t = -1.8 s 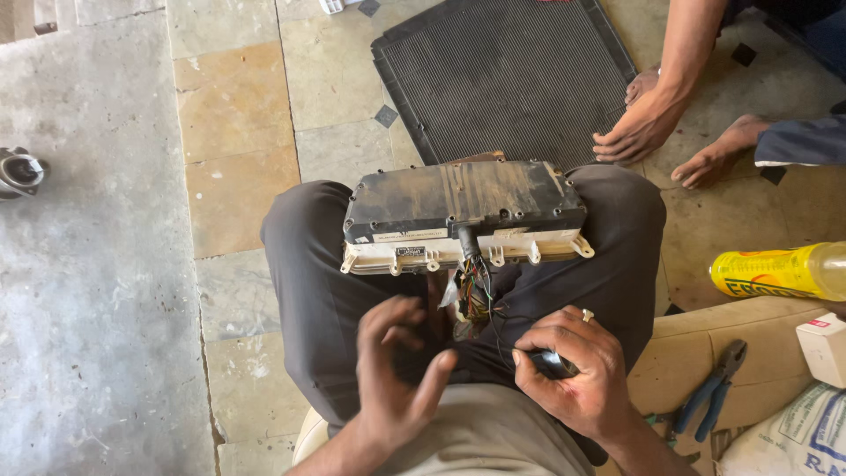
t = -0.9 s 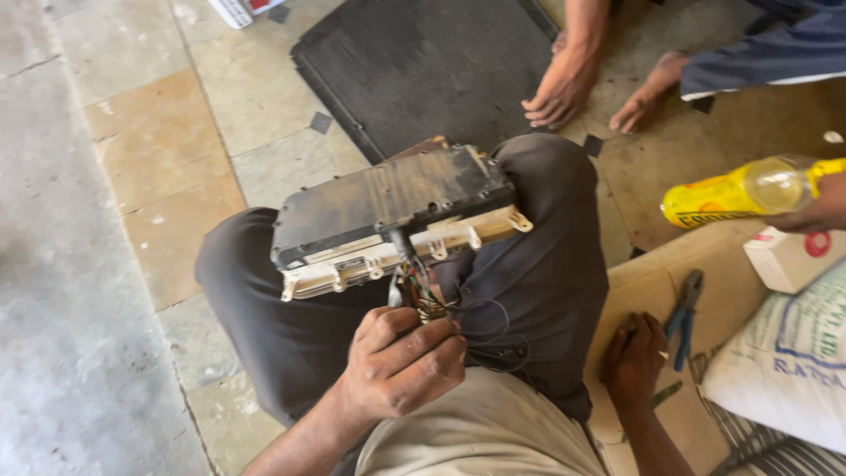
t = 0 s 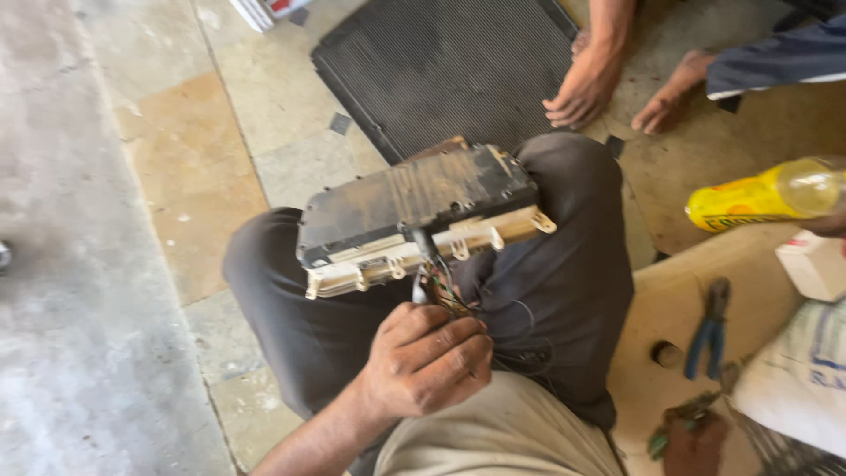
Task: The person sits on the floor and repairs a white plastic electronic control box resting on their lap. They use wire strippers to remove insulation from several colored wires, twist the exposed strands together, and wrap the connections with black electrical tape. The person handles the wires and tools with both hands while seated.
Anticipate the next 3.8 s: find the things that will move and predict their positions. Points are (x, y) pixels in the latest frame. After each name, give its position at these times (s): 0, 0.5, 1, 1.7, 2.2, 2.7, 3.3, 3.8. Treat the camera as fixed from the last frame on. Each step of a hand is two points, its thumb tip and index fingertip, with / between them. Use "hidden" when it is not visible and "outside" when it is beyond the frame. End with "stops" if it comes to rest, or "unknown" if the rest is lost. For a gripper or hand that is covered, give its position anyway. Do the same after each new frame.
green-handled wire stripper: (683, 418) (505, 357) (488, 352) (497, 343) (482, 356) (501, 356) (496, 346) (533, 322)
left hand: (481, 336)/(486, 339) (458, 330)/(456, 325) (444, 330)/(440, 322) (444, 331)/(442, 313) (456, 335)/(445, 328) (468, 358)/(460, 321) (473, 350)/(453, 328) (479, 343)/(444, 326)
right hand: (664, 384)/(686, 377) (490, 372)/(481, 324) (475, 372)/(465, 329) (492, 361)/(480, 332) (469, 367)/(470, 303) (503, 387)/(478, 333) (503, 388)/(469, 331) (529, 356)/(505, 286)

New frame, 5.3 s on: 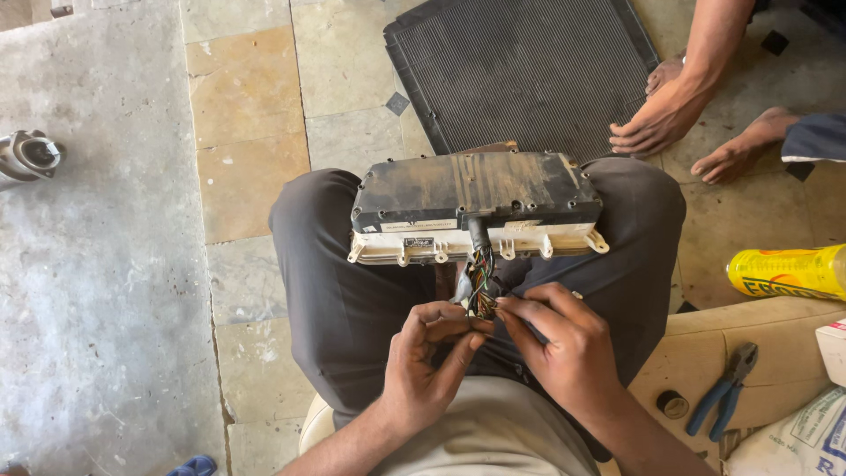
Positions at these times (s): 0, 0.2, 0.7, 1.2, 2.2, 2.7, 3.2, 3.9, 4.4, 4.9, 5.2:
bundle of colored wires: (481, 287) (486, 289) (489, 281) (486, 273) stops
left hand: (474, 339)/(461, 311) (483, 344)/(474, 309) (511, 337)/(511, 313) (497, 332)/(511, 315) (525, 330)/(529, 298) (524, 332)/(534, 315) (522, 332)/(535, 320) (525, 328)/(526, 305) stops
right hand: (504, 314)/(506, 298) (516, 328)/(521, 314) (528, 342)/(538, 338) (532, 338)/(545, 341) (541, 342)/(544, 337) (536, 335)/(543, 332) (550, 323)/(565, 316) (542, 323)/(549, 311) (544, 321)/(533, 323) (546, 330)/(552, 315) (550, 330)/(553, 313)

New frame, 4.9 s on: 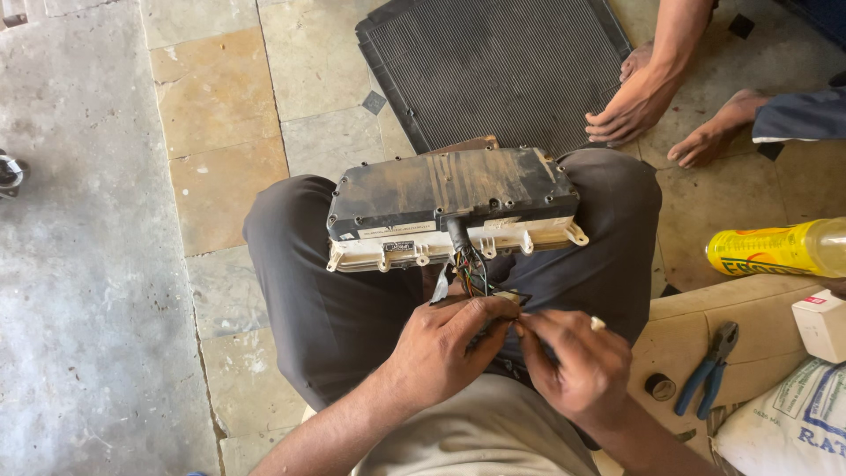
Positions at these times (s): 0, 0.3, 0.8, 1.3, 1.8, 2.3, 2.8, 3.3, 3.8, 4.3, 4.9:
blue-handled pliers: (711, 366) (711, 366) (711, 366) (711, 366) (711, 366) (711, 366) (711, 366) (711, 366) (714, 360) (752, 353) (604, 342)
right hand: (528, 326)/(533, 310) (533, 325)/(535, 307) (536, 315)/(532, 314) (533, 316)/(543, 312) (526, 322)/(547, 309) (538, 316)/(527, 306) (526, 323)/(532, 313) (668, 327)/(665, 307) (673, 379)/(710, 379) (709, 373)/(722, 394) (620, 340)/(663, 346)

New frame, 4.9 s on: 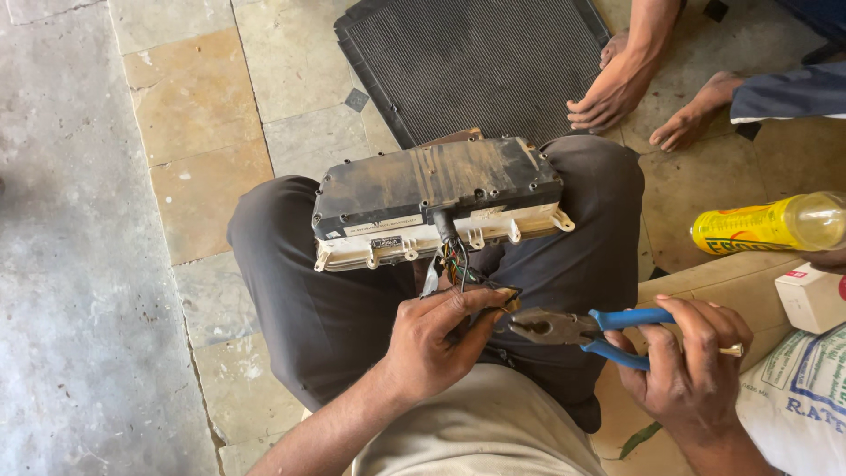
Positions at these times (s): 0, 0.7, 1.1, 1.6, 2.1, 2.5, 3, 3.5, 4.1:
blue-handled pliers: (591, 331) (586, 325) (586, 324) (586, 330) (617, 350) (732, 303) (702, 344) stops
bundle of colored wires: (456, 267) (461, 266) (456, 266) (454, 266) (455, 271) (457, 271) (450, 280) (450, 287) (452, 289)
left hand: (493, 316)/(501, 292) (500, 312)/(508, 288) (496, 313)/(503, 289) (496, 315)/(503, 292) (491, 318)/(488, 294) (496, 319)/(476, 307) (461, 338)/(432, 320) (443, 333)/(430, 318) (444, 347)/(436, 312)
right hand: (609, 329)/(651, 333) (603, 339)/(625, 324) (607, 338)/(632, 325) (620, 355)/(644, 340) (650, 380)/(623, 384) (703, 323)/(701, 322) (678, 352)/(697, 360) (678, 355)/(703, 365) (677, 355)/(710, 362)

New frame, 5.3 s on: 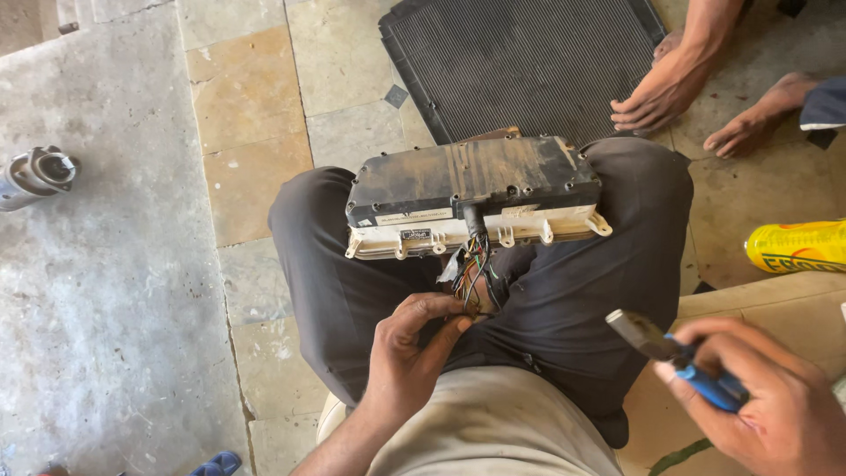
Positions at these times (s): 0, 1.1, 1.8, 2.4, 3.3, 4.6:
black electrical tape roll: hidden hidden hidden hidden (694, 392) (470, 93)
blue-handled pliers: (681, 361) (576, 336) (572, 336) (582, 333) (761, 392) hidden
left hand: (465, 324)/(461, 309) (489, 337)/(487, 326) (483, 334)/(484, 328) (486, 328)/(489, 314) (417, 317)/(404, 327) (463, 100)/(464, 70)
right hand: (668, 376)/(697, 370) (615, 364)/(602, 337) (617, 365)/(611, 335) (613, 365)/(608, 335) (681, 386)/(701, 377) (478, 112)/(467, 101)

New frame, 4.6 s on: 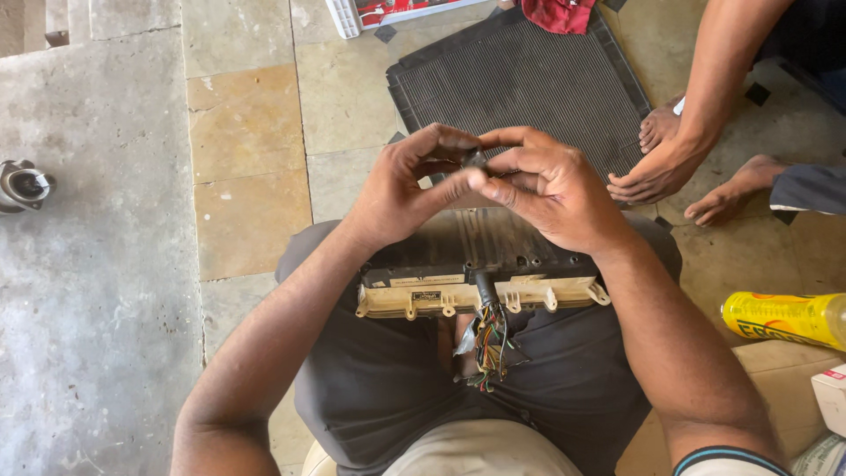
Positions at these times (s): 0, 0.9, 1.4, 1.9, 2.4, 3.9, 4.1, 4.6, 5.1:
black electrical tape roll: (478, 164) (484, 167) (475, 181) (485, 168) (498, 181) (500, 166) (498, 162) (501, 140) hidden
left hand: (477, 177)/(477, 147) (466, 190)/(465, 166) (454, 194)/(442, 184) (461, 175)/(456, 162) (433, 159)/(425, 147) (465, 155)/(479, 149) (472, 159)/(472, 166) (483, 129)/(469, 149) (467, 42)/(457, 23)
right hand: (489, 187)/(478, 175) (480, 199)/(478, 175) (473, 214)/(471, 194) (483, 196)/(489, 179) (505, 184)/(523, 196) (479, 181)/(484, 90) (475, 177)/(486, 85) (472, 147)/(487, 92) (456, 35)/(464, 69)

